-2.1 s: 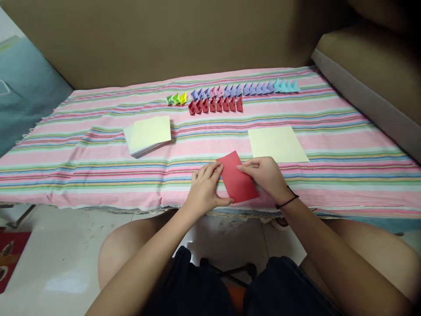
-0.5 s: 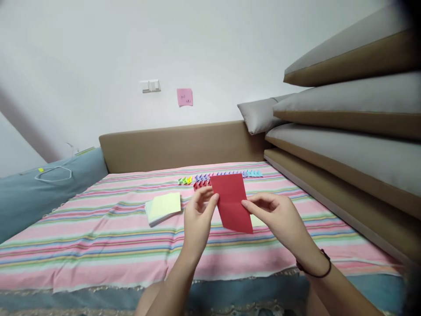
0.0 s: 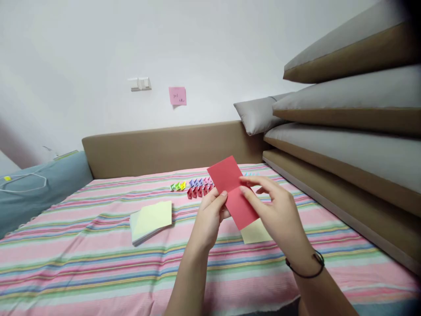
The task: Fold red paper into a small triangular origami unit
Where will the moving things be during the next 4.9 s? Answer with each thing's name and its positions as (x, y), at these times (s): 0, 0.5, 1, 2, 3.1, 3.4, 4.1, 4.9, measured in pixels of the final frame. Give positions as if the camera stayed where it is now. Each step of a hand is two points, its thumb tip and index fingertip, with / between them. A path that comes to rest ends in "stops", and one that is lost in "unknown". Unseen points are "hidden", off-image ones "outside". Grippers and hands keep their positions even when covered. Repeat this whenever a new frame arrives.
red paper sheet: (234, 191) (247, 208) (251, 204) (248, 207) (250, 200) (242, 207) (230, 250) (232, 249)
left hand: (231, 189)/(237, 182) (242, 203)/(247, 196) (246, 202)/(251, 202) (243, 200)/(241, 216) (239, 203)/(239, 214) (233, 202)/(230, 216) (225, 240)/(222, 252) (226, 241)/(223, 255)
right hand: (243, 186)/(239, 179) (254, 201)/(251, 201) (257, 197)/(256, 200) (251, 199)/(249, 201) (246, 204)/(246, 196) (244, 206)/(240, 200) (238, 246)/(235, 248) (241, 252)/(237, 249)

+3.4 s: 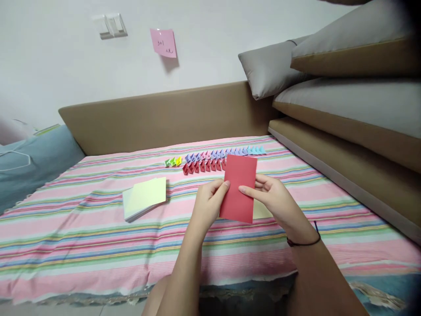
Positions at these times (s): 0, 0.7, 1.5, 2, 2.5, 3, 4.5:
red paper sheet: (239, 188) (225, 227) (226, 226) (226, 227) stops
left hand: (229, 182)/(224, 198) (220, 218)/(215, 230) (220, 219)/(217, 232) (220, 220)/(215, 232) (220, 219)/(216, 232) (220, 219)/(215, 232) (218, 221)/(211, 231)
right hand: (241, 187)/(237, 179) (233, 224)/(229, 226) (235, 230)/(231, 227) (233, 243)/(231, 225) (233, 250)/(231, 224) (232, 257)/(231, 224) (238, 231)/(235, 233)

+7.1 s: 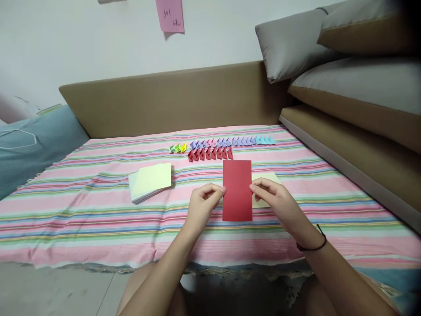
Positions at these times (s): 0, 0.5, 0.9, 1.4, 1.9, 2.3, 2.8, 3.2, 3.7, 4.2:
red paper sheet: (237, 190) (251, 175) (322, 181) (303, 185) (310, 191) (249, 180) (238, 182) (238, 192) (231, 187) (234, 190)
left hand: (226, 189)/(222, 202) (224, 172)/(232, 182) (256, 183)/(271, 212) (313, 225)/(287, 241) (316, 238)/(286, 243) (242, 179)/(250, 185) (232, 175)/(228, 169) (229, 181)/(233, 185) (227, 180)/(229, 184) (229, 183)/(232, 186)
right hand: (250, 185)/(251, 194) (256, 174)/(255, 179) (287, 160)/(295, 172) (277, 164)/(279, 176) (285, 166)/(277, 185) (258, 170)/(260, 178) (247, 175)/(245, 179) (239, 183)/(236, 190) (240, 182)/(239, 180) (239, 183)/(239, 189)

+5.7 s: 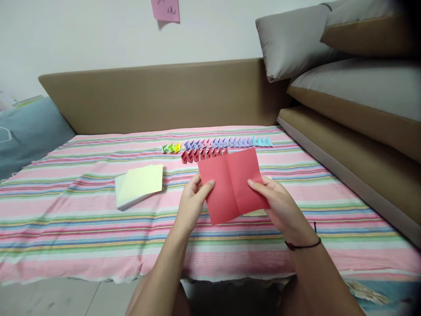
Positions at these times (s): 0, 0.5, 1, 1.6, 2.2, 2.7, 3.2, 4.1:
red paper sheet: (233, 185) (236, 183) (236, 186) (232, 202) (232, 197) (230, 196) (240, 184) (219, 186)
left hand: (217, 180)/(216, 177) (219, 180)/(225, 182) (220, 190)/(226, 186) (229, 193)/(231, 195) (223, 190)/(226, 193) (220, 189)/(223, 192) (200, 173)/(205, 175) (224, 184)/(221, 187)
right hand: (249, 180)/(239, 176) (241, 181)/(233, 173) (236, 190)/(244, 163) (237, 191)/(234, 197) (243, 191)/(241, 187) (243, 188)/(241, 193) (261, 179)/(259, 180) (217, 205)/(218, 179)

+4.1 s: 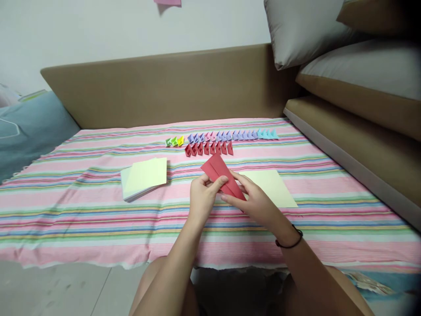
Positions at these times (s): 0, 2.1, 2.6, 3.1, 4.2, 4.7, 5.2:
red paper sheet: (224, 177) (214, 184) (218, 186) (223, 177) (226, 179) (226, 188) (225, 183)
left hand: (229, 175)/(225, 179) (209, 178)/(207, 176) (205, 177)/(205, 172) (207, 174)/(195, 159) (203, 176)/(204, 179) (219, 183)/(223, 186) (213, 177)/(214, 181)

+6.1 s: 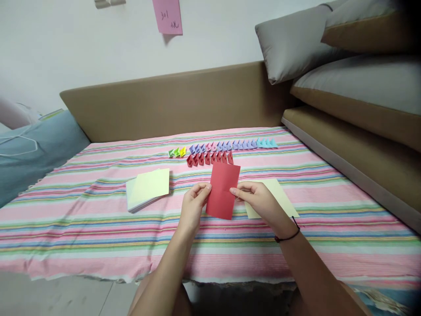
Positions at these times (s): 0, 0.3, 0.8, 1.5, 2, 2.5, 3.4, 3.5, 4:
red paper sheet: (222, 190) (228, 193) (228, 190) (210, 182) (214, 187) (231, 185) (239, 183) (242, 181) (207, 183)
left hand: (212, 185)/(212, 188) (229, 191)/(227, 183) (215, 186)/(221, 184) (228, 208)/(225, 188) (230, 197)/(226, 185) (233, 197)/(220, 172) (218, 185)/(215, 176) (219, 186)/(219, 179) (224, 199)/(221, 185)
right hand: (230, 189)/(230, 196) (227, 193)/(237, 198) (246, 178)/(244, 179) (233, 199)/(224, 200) (230, 189)/(231, 186) (241, 178)/(242, 180) (237, 185)/(234, 179) (240, 183)/(236, 176) (227, 200)/(218, 199)

